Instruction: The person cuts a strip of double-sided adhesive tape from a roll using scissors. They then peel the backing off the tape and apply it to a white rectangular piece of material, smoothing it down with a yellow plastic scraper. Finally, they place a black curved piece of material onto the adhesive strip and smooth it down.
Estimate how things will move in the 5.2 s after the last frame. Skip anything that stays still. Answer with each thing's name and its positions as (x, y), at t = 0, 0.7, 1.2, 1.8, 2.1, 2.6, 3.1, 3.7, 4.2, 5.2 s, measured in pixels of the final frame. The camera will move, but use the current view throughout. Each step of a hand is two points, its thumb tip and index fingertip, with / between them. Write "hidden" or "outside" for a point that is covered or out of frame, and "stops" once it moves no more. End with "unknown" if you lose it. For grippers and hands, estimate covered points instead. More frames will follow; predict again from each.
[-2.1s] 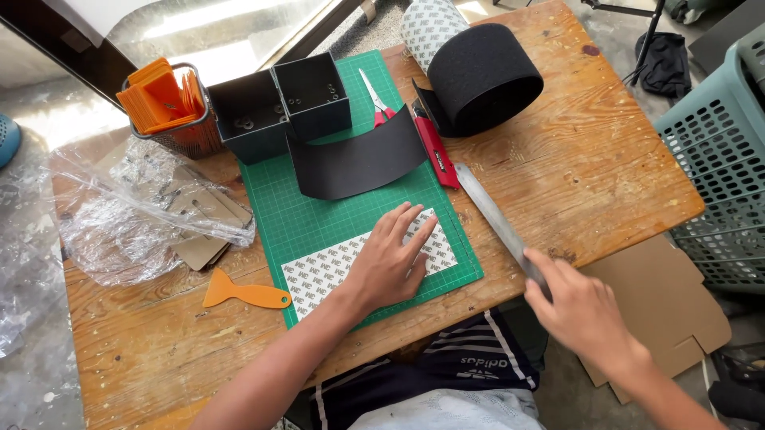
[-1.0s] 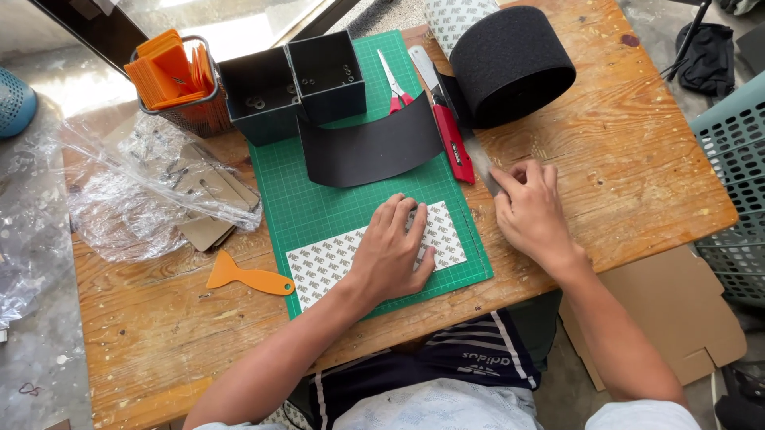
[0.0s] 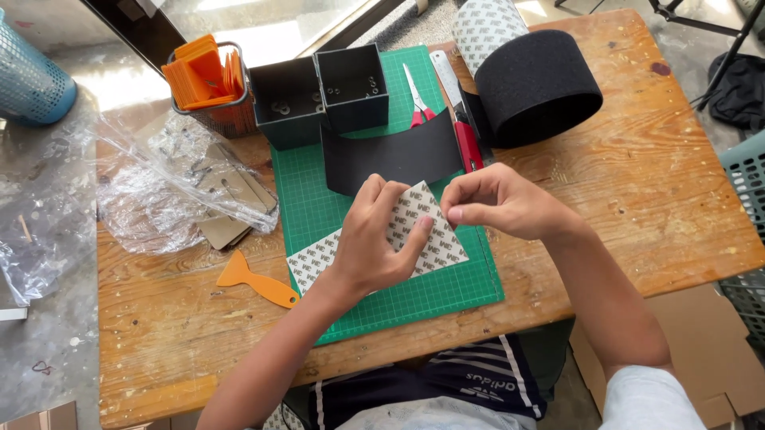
white 3M adhesive tape strip: (388, 239) (358, 249) (354, 255) (351, 256) (352, 256) (354, 258) (354, 256) (354, 257) (361, 254) (356, 274)
left hand: (428, 218)/(415, 201) (410, 227)/(407, 184) (411, 232)/(410, 189) (409, 233)/(407, 193) (409, 235)/(409, 194) (408, 234)/(408, 193) (409, 233)/(412, 193) (408, 235)/(414, 195) (416, 230)/(406, 189) (407, 283)/(397, 293)
right hand: (448, 213)/(443, 220) (437, 245)/(436, 249) (435, 253)/(436, 257) (437, 251)/(433, 255) (433, 255)/(431, 258) (430, 254)/(430, 256) (438, 251)/(433, 255) (429, 259)/(428, 259) (438, 254)/(438, 256) (447, 275)/(445, 279)

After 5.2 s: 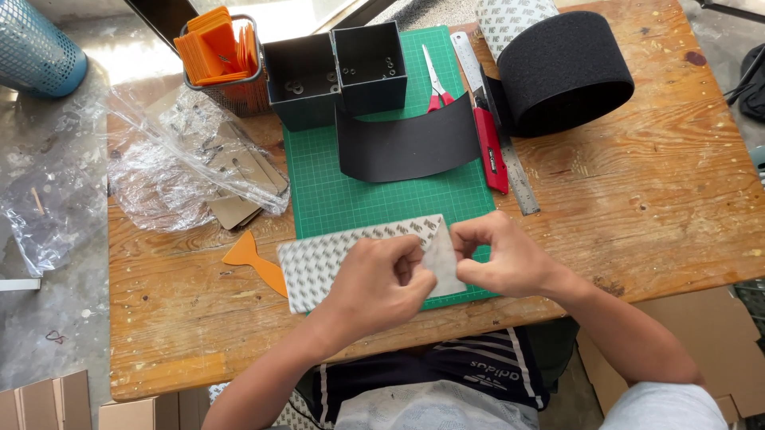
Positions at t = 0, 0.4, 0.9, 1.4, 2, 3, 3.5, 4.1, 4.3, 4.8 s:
white 3M adhesive tape strip: (368, 260) (403, 270) (437, 251) (420, 262) (353, 274) (336, 279) (333, 281) (327, 295) stops
black curved strip: (408, 146) (408, 146) (408, 146) (408, 146) (408, 146) (408, 146) (408, 146) (404, 187) (449, 253) (432, 237)
left hand: (421, 272)/(410, 281) (268, 294)/(260, 307) (411, 365)/(429, 350) (383, 284)/(394, 265) (245, 322)/(262, 292) (310, 303)/(327, 274) (310, 300)/(326, 276) (293, 274)/(297, 245) (320, 279)/(291, 202) (326, 270)/(302, 292)
right hand: (461, 265)/(459, 270) (549, 252)/(559, 257) (526, 253)/(532, 263) (536, 256)/(544, 266) (531, 251)/(541, 263) (517, 252)/(516, 262) (507, 157)/(485, 132) (478, 161)/(484, 158) (537, 202)/(535, 193) (532, 225)/(524, 206)

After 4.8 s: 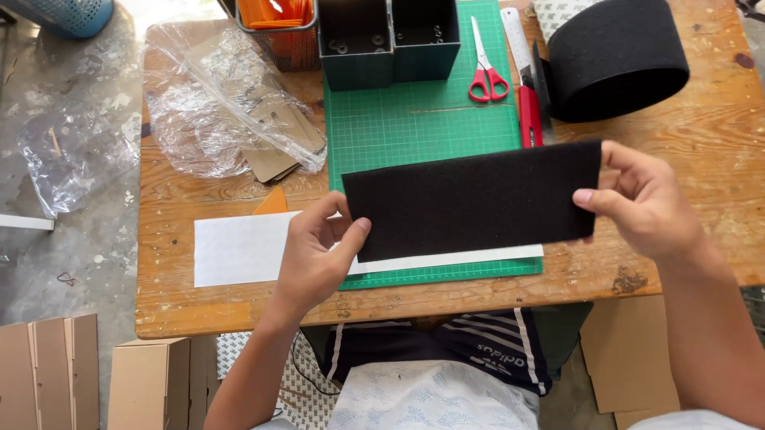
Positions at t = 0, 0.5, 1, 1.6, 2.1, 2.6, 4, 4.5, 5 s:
white 3M adhesive tape strip: (269, 248) (269, 248) (357, 234) (292, 235) (291, 235) (291, 234) (299, 226) stops
black curved strip: (472, 202) (473, 222) (488, 233) (470, 237) (468, 239) (468, 240) (457, 249) (453, 246) (450, 243)
left hand: (368, 221)/(345, 238) (372, 233)/(346, 242) (342, 233)/(349, 222) (341, 236)/(358, 218) (344, 237)/(360, 218) (344, 237)/(360, 218) (351, 227)/(368, 210) stops
right hand: (578, 196)/(570, 177) (554, 209)/(548, 203) (562, 221)/(565, 229) (538, 222)/(545, 232) (534, 223)/(538, 232) (534, 224)/(539, 233) (531, 225)/(546, 239) (529, 222)/(545, 233) (529, 219)/(547, 231)

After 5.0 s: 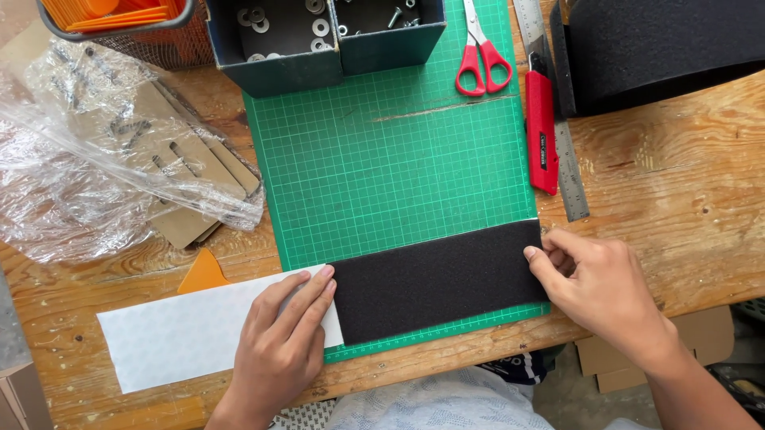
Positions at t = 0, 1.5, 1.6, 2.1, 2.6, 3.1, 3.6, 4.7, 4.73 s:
white 3M adhesive tape strip: (239, 325) (234, 355) (235, 353) (241, 360) (331, 360) (380, 303) (382, 240) (324, 230) (322, 230)
black curved strip: (438, 281) (440, 287) (435, 288) (439, 312) (458, 351) (467, 233) (479, 230) (458, 238) (458, 238)
left hand: (316, 310)/(336, 282) (315, 321)/(340, 297) (315, 323)/(339, 298) (344, 350)/(349, 307) (316, 416)/(314, 346) outside (344, 310)/(355, 278) (478, 375)/(469, 336) (475, 377)/(467, 339)
right hand: (533, 254)/(556, 269) (532, 256)/(569, 250) (519, 259)/(541, 247) (529, 286)/(526, 254) (542, 361)/(539, 316) (537, 270)/(541, 279) (524, 261)/(516, 256) (450, 68)/(469, 47) (456, 79)/(472, 56)

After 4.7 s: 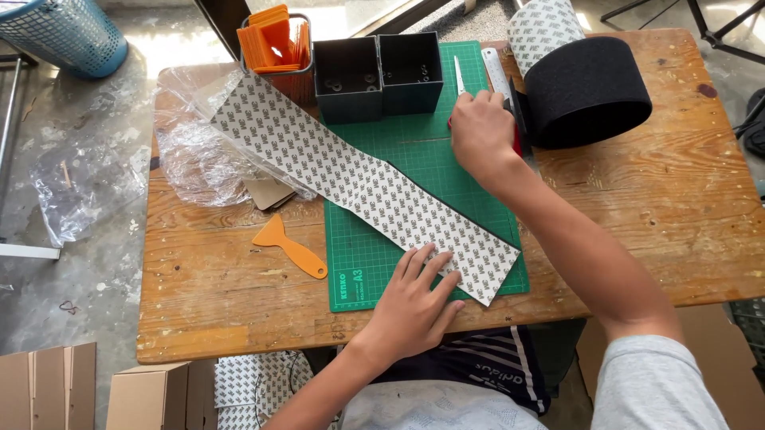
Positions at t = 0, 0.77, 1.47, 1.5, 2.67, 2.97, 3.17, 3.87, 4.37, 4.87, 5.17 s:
yellow-orange plastic scraper: (287, 244) (271, 243) (263, 265) (258, 271) (488, 227) (443, 206) (407, 193) (385, 170) (510, 263) (453, 244) (387, 219)
left hand: (463, 303)/(457, 278) (463, 319)/(463, 282) (470, 327)/(474, 277) (471, 325)/(475, 276) (527, 315)/(506, 273) (527, 319)/(504, 273) (527, 321)/(503, 272) (532, 324)/(503, 275) (536, 335)/(507, 282) (541, 335)/(505, 285) (537, 334)/(503, 277)
right hand: (457, 122)/(468, 110) (303, 260)/(308, 246) (281, 286)/(293, 271) (281, 287)/(292, 273) (508, 257)/(491, 246) (473, 221)/(459, 229) (429, 202)/(424, 213) (391, 167)/(391, 171) (523, 281)/(510, 273) (487, 259)/(468, 261) (423, 221)/(416, 233)

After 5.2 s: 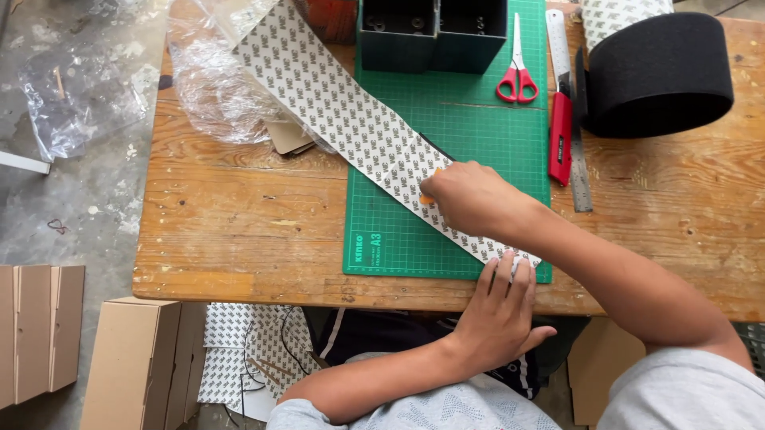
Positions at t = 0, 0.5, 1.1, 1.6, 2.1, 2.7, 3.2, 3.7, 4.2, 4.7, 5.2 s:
white 3M adhesive tape strip: (382, 143) (369, 142) (410, 144) (408, 142) (411, 145) (406, 143) (377, 126) (405, 139) (383, 118) (399, 138) (390, 141)
yellow-orange plastic scraper: (430, 188) (385, 164) (522, 250) (498, 250) (500, 253) (413, 184) (379, 159) (443, 196) (382, 157) (443, 182) (409, 143)
left hand: (556, 330)/(532, 267) (555, 327)/(531, 270) (555, 342)/(547, 289) (549, 351)/(547, 296) (549, 347)/(547, 295) (545, 343)/(544, 283) (542, 345)/(548, 294) (520, 289)/(504, 237) (525, 293)/(500, 237) stops
right hand: (457, 195)/(445, 207) (423, 163)/(403, 175) (531, 267)/(521, 262) (519, 271)/(502, 271) (505, 269)/(491, 262) (421, 190)/(421, 201) (381, 162)/(377, 162) (449, 211)/(442, 212) (389, 159)/(386, 161) (452, 189)/(444, 191) (413, 150)/(409, 149)

